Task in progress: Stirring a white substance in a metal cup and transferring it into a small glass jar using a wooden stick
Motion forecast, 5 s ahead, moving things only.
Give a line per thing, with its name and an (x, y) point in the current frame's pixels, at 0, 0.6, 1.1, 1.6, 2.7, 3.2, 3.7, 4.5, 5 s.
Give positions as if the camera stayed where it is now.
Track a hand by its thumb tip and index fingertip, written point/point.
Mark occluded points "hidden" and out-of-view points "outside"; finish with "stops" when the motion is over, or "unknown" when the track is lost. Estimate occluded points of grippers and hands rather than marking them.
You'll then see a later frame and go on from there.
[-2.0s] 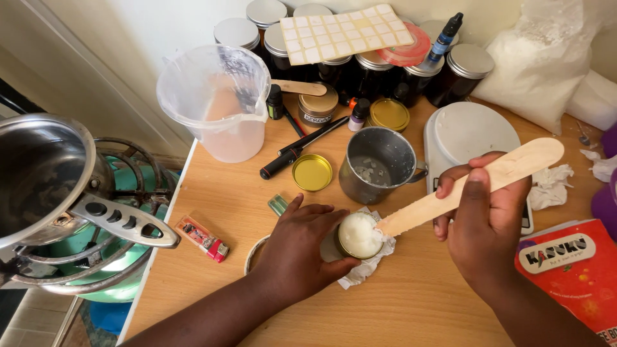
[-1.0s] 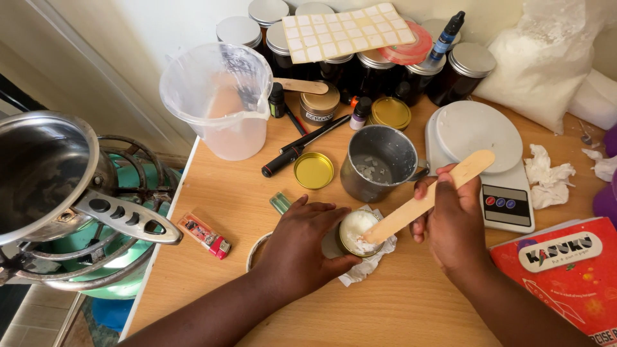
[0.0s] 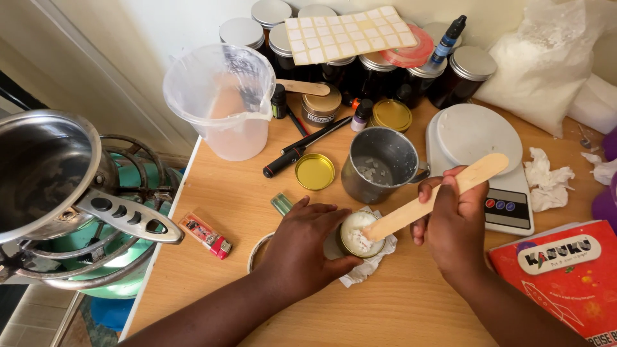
light wooden stick: (436, 197) (466, 189) (446, 193) (440, 197) (445, 198) (459, 193) (466, 196) (456, 190) (468, 192)
left hand: (358, 265)/(353, 213) (358, 265)/(355, 216) (358, 265)/(355, 213) (351, 267)/(361, 206) (359, 269)/(351, 210) (355, 269)/(358, 200) (361, 274)/(351, 196) (362, 277)/(350, 194) (360, 274)/(355, 198)
right hand: (447, 182)/(448, 180) (474, 175)/(474, 170) (455, 177)/(456, 175) (451, 180)/(450, 175) (453, 184)/(454, 179) (465, 178)/(466, 172) (463, 185)/(467, 180) (464, 174)/(460, 167) (467, 183)/(470, 177)

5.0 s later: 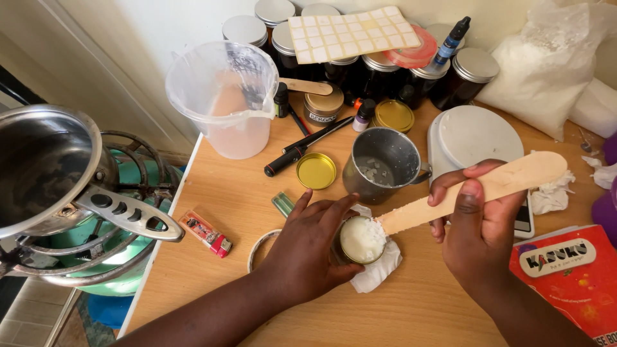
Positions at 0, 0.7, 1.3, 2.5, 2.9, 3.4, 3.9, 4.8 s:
light wooden stick: (471, 193) (434, 191) (465, 192) (469, 202) (467, 192) (439, 190) (454, 190) (469, 193)
right hand: (470, 184)/(473, 178) (444, 175)/(438, 174) (466, 185)/(464, 178) (470, 207)/(465, 190) (466, 182)/(468, 177) (445, 176)/(438, 177) (465, 176)/(456, 169) (464, 184)/(466, 181)

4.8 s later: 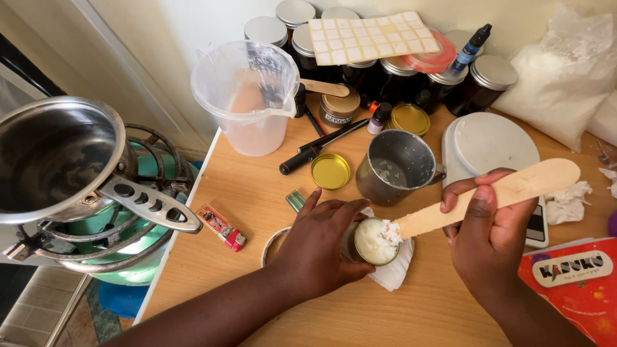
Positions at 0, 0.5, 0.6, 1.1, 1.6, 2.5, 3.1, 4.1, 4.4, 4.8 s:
light wooden stick: (486, 199) (460, 195) (451, 195) (490, 207) (488, 194) (479, 202) (499, 218) (572, 225) (557, 196) (530, 186)
small round jar of white wax: (375, 242) (374, 242) (375, 242) (375, 242) (376, 241) (375, 243) (375, 241) (394, 214) (414, 130) (406, 127)
left hand: (371, 273)/(367, 205) (370, 274)/(368, 207) (371, 276)/(370, 207) (376, 279)/(372, 195) (371, 273)/(369, 198) (370, 280)/(376, 198) (371, 273)/(372, 200) (394, 249)/(387, 169) (392, 160)/(437, 81) (380, 146)/(424, 88)
right hand: (481, 190)/(483, 187) (465, 184)/(458, 183) (460, 183)/(451, 182) (482, 206)/(482, 195) (480, 187)/(481, 182) (484, 192)/(476, 188) (482, 217)/(483, 205) (545, 220)/(582, 207) (539, 187)/(535, 171) (551, 174)/(514, 167)

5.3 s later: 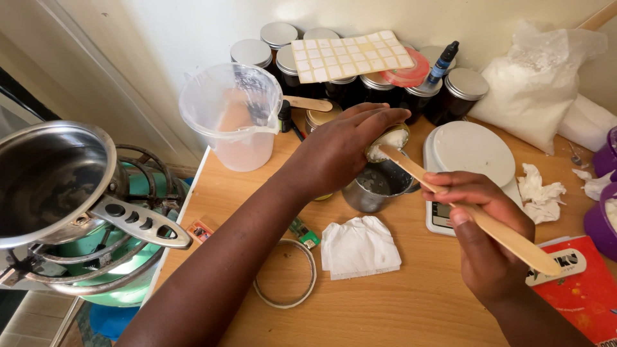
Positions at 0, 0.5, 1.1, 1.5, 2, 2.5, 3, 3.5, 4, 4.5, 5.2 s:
light wooden stick: (469, 209) (463, 224) (495, 220) (500, 214) (439, 241) (413, 236) (433, 242) (434, 174) (422, 186) stops
small round jar of white wax: (387, 143) (398, 149) (391, 150) (396, 153) (398, 152) (390, 150) (392, 149) (390, 124) (362, 220) (346, 241) (360, 248)
left hand: (356, 150)/(404, 112) (382, 153)/(414, 135) (358, 150)/(411, 124) (370, 151)/(413, 136) (381, 152)/(412, 137) (366, 146)/(405, 128) (382, 147)/(407, 130) (365, 151)/(399, 88) (362, 253)/(357, 181) (348, 268)/(340, 211) (361, 277)/(354, 218)
right hand: (460, 212)/(439, 199) (440, 223)/(431, 210) (476, 216)/(467, 203) (481, 216)/(468, 200) (418, 244)/(419, 229) (400, 240)/(401, 238) (406, 243)/(411, 233) (444, 181)/(446, 163) (489, 249)/(483, 234) (380, 267)/(365, 265) (386, 161)/(381, 154)

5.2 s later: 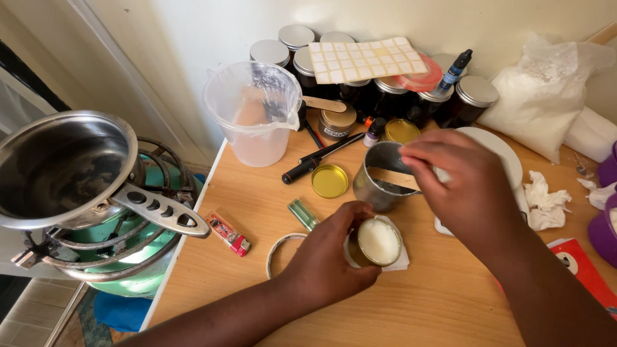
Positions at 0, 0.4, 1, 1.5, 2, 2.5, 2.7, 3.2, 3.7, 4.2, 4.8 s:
light wooden stick: (405, 179) (405, 179) (428, 187) (435, 159) (437, 174) (438, 176) (434, 177) (434, 175) (452, 163) (474, 157) (473, 156)
darker wooden stick: (319, 103) (319, 103) (319, 103) (319, 103) (310, 101) (322, 103) (327, 104) (380, 97) (328, 89) (369, 132) (371, 148)
left hand: (376, 269)/(371, 214) (376, 271)/(378, 216) (378, 263)/(365, 198) (362, 232)/(356, 189) (332, 138)/(343, 106) (330, 112)/(329, 108) (330, 115)/(335, 93) (381, 113)/(408, 76) (322, 74)/(339, 60) (363, 114)/(374, 102) (377, 132)/(364, 148)
right hand: (406, 158)/(401, 152) (397, 172)/(385, 153) (450, 217)/(443, 184) (440, 152)/(451, 147) (432, 162)/(429, 163) (426, 174)/(423, 173) (423, 174)/(420, 175) (419, 170)/(412, 165) (446, 153)/(437, 155) (468, 143)/(450, 150) (472, 144)/(447, 151)

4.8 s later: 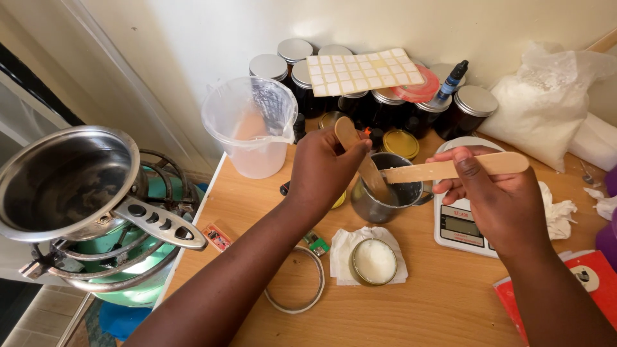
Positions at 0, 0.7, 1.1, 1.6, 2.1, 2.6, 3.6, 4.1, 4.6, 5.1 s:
light wooden stick: (455, 169) (465, 167) (489, 161) (445, 183) (480, 186) (471, 172) (494, 160) (504, 161) (514, 169) (452, 207)
darker wooden stick: (362, 159) (360, 155) (357, 154) (362, 157) (364, 154) (362, 162) (354, 173) (366, 171) (360, 165) (360, 165)
left hand: (368, 143)/(355, 159) (363, 136)/(365, 136) (362, 136)/(364, 138) (364, 137)/(366, 140) (372, 141)/(374, 141) (373, 164)/(379, 176) (353, 175)/(340, 157) (356, 159)/(333, 101) (373, 305)/(361, 242) (373, 296)/(366, 249)
right hand: (461, 154)/(438, 161) (477, 154)/(450, 163) (505, 140)/(479, 156) (450, 189)/(430, 179) (487, 186)/(465, 181) (478, 168)/(464, 163) (500, 149)/(496, 149) (511, 144)/(519, 148) (556, 126)/(526, 136) (481, 183)/(474, 174)

